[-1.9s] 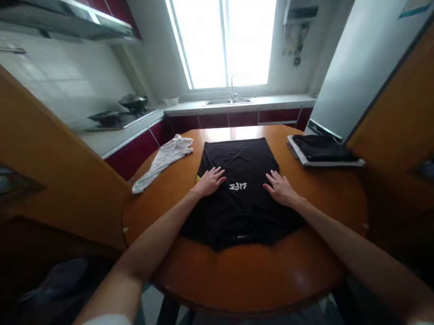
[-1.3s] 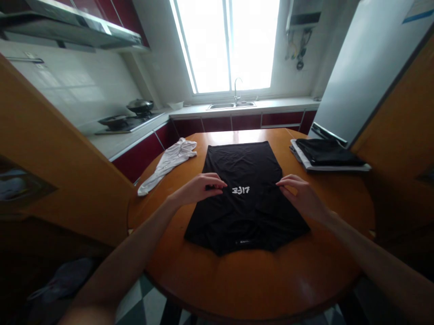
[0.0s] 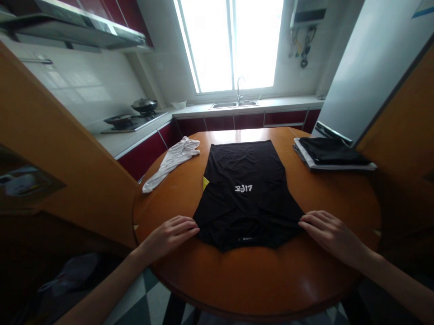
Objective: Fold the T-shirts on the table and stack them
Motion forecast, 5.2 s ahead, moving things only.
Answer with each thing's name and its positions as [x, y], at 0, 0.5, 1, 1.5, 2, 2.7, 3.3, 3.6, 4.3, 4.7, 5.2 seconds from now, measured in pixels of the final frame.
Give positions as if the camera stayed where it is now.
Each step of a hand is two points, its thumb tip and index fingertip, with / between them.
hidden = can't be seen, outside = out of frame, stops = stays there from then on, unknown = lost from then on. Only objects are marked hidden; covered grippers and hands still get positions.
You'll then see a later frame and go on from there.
black printed T-shirt: [245, 190] [245, 190] [247, 195] [244, 174] [244, 171] [243, 171] [242, 169] [243, 169] [244, 174] [241, 190] [242, 194]
left hand: [189, 235]/[202, 232] [186, 236]/[197, 236] [186, 234]/[193, 237] [207, 174]/[206, 173] [208, 168]/[207, 167] [209, 166]/[208, 165] [205, 194]/[202, 197] [205, 193]/[203, 195] [200, 202]/[199, 204] [184, 227]/[183, 231] [204, 186]/[205, 185]

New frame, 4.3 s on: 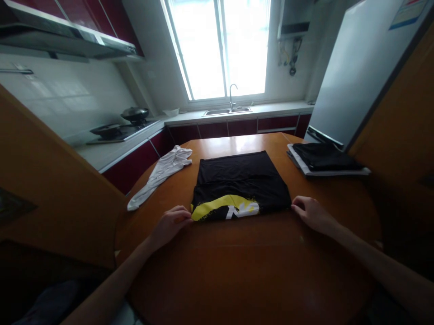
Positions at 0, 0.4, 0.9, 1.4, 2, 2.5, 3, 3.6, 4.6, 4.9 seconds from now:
black printed T-shirt: [239, 186] [236, 204] stops
left hand: [192, 219]/[191, 221] [173, 251]/[173, 256] [196, 201]/[197, 200] [216, 198]/[214, 198] [231, 217]/[235, 201] [233, 220]/[235, 201] [229, 211]/[230, 196] [193, 204]/[189, 205] [192, 209]/[190, 207] [206, 200]/[203, 201]
right hand: [292, 206]/[293, 210] [299, 238]/[303, 245] [276, 193]/[275, 195] [262, 190]/[265, 194] [242, 216]/[241, 201] [260, 211]/[262, 194] [261, 213]/[258, 197] [286, 193]/[281, 195] [285, 195]/[285, 196] [282, 195]/[282, 196]

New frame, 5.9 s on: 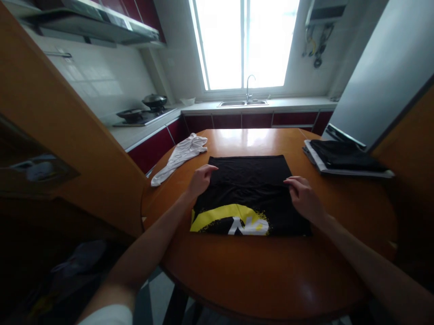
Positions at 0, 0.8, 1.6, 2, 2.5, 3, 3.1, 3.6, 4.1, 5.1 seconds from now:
black printed T-shirt: [250, 194] [250, 194] [250, 194] [248, 194] [249, 194] [251, 229] [251, 226] [251, 215] [250, 209] [246, 209]
left hand: [214, 171]/[221, 170] [244, 207]/[247, 188] [205, 227]/[215, 208] [193, 228]/[204, 225] [193, 227]/[202, 227] [175, 253]/[185, 253] [179, 234]/[187, 232] [206, 193]/[206, 194] [207, 188]/[207, 188] [220, 184]/[220, 179]
right hand: [290, 187]/[283, 183] [263, 222]/[254, 202] [285, 235]/[272, 214] [307, 233]/[297, 230] [312, 233]/[304, 233] [347, 227]/[343, 229] [338, 211]/[334, 211] [280, 180]/[280, 180] [281, 178]/[281, 178] [269, 182]/[269, 174]

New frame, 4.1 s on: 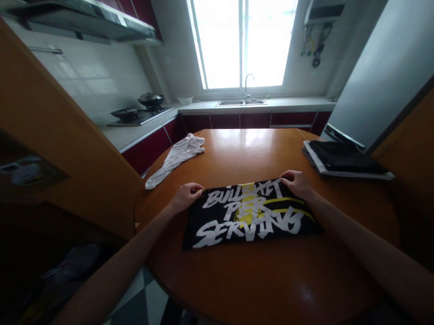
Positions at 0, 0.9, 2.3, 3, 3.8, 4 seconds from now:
black printed T-shirt: [248, 213] [245, 213] [252, 187] stops
left hand: [204, 191]/[204, 191] [218, 187]/[217, 182] [212, 167]/[211, 169] [213, 166]/[211, 165] [202, 197]/[196, 196] [208, 190]/[199, 190]
right hand: [281, 180]/[280, 180] [268, 185]/[268, 176] [285, 168]/[286, 168] [287, 168]/[288, 167] [274, 176]/[274, 172] [274, 176]/[273, 172]

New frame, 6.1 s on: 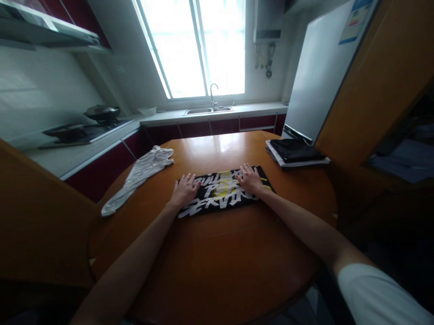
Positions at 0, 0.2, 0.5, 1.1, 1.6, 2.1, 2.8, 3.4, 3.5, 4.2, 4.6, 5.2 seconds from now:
black printed T-shirt: [222, 190] [222, 190] [221, 190] [223, 191] [224, 191] [233, 189] [238, 188] [245, 179] [247, 180] [249, 182] stops
left hand: [200, 183]/[196, 177] [184, 179]/[183, 173] [181, 183]/[178, 186] [184, 188]/[180, 192] [186, 187]/[185, 173] [214, 194]/[212, 169] [214, 189]/[213, 172] [219, 190]/[224, 182] [228, 198]/[233, 188] [231, 204]/[242, 197] [233, 209]/[244, 205] [243, 181]/[242, 172]
right hand: [237, 176]/[241, 167] [238, 177]/[241, 169] [237, 177]/[238, 171] [232, 183]/[231, 178] [225, 182]/[221, 183] [214, 191]/[211, 188] [218, 191]/[216, 174] [254, 166]/[248, 158] [259, 167]/[253, 159] [259, 170]/[258, 165] [261, 172]/[262, 166] [263, 170]/[264, 164]

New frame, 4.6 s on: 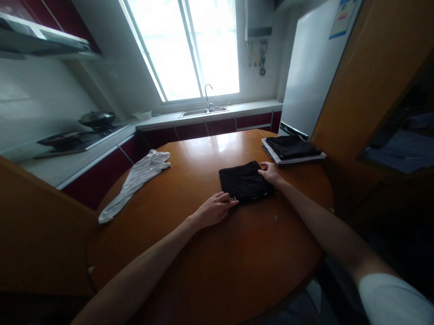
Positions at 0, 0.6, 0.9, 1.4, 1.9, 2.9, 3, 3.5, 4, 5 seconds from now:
left hand: [230, 209]/[241, 205] [240, 181]/[238, 172] [241, 182]/[238, 173] [234, 174]/[228, 167] [253, 190]/[246, 177] [235, 175]/[232, 167] [243, 180]/[240, 170] [253, 194]/[244, 177] [254, 194]/[244, 177] [248, 186]/[246, 176]
right hand: [257, 171]/[258, 165] [259, 169]/[261, 163] [245, 172]/[246, 163] [248, 171]/[251, 164] [250, 170]/[251, 162] [247, 174]/[248, 166] [247, 174]/[248, 166] [247, 174]/[248, 166] [247, 174]/[248, 166] [257, 167]/[258, 162]

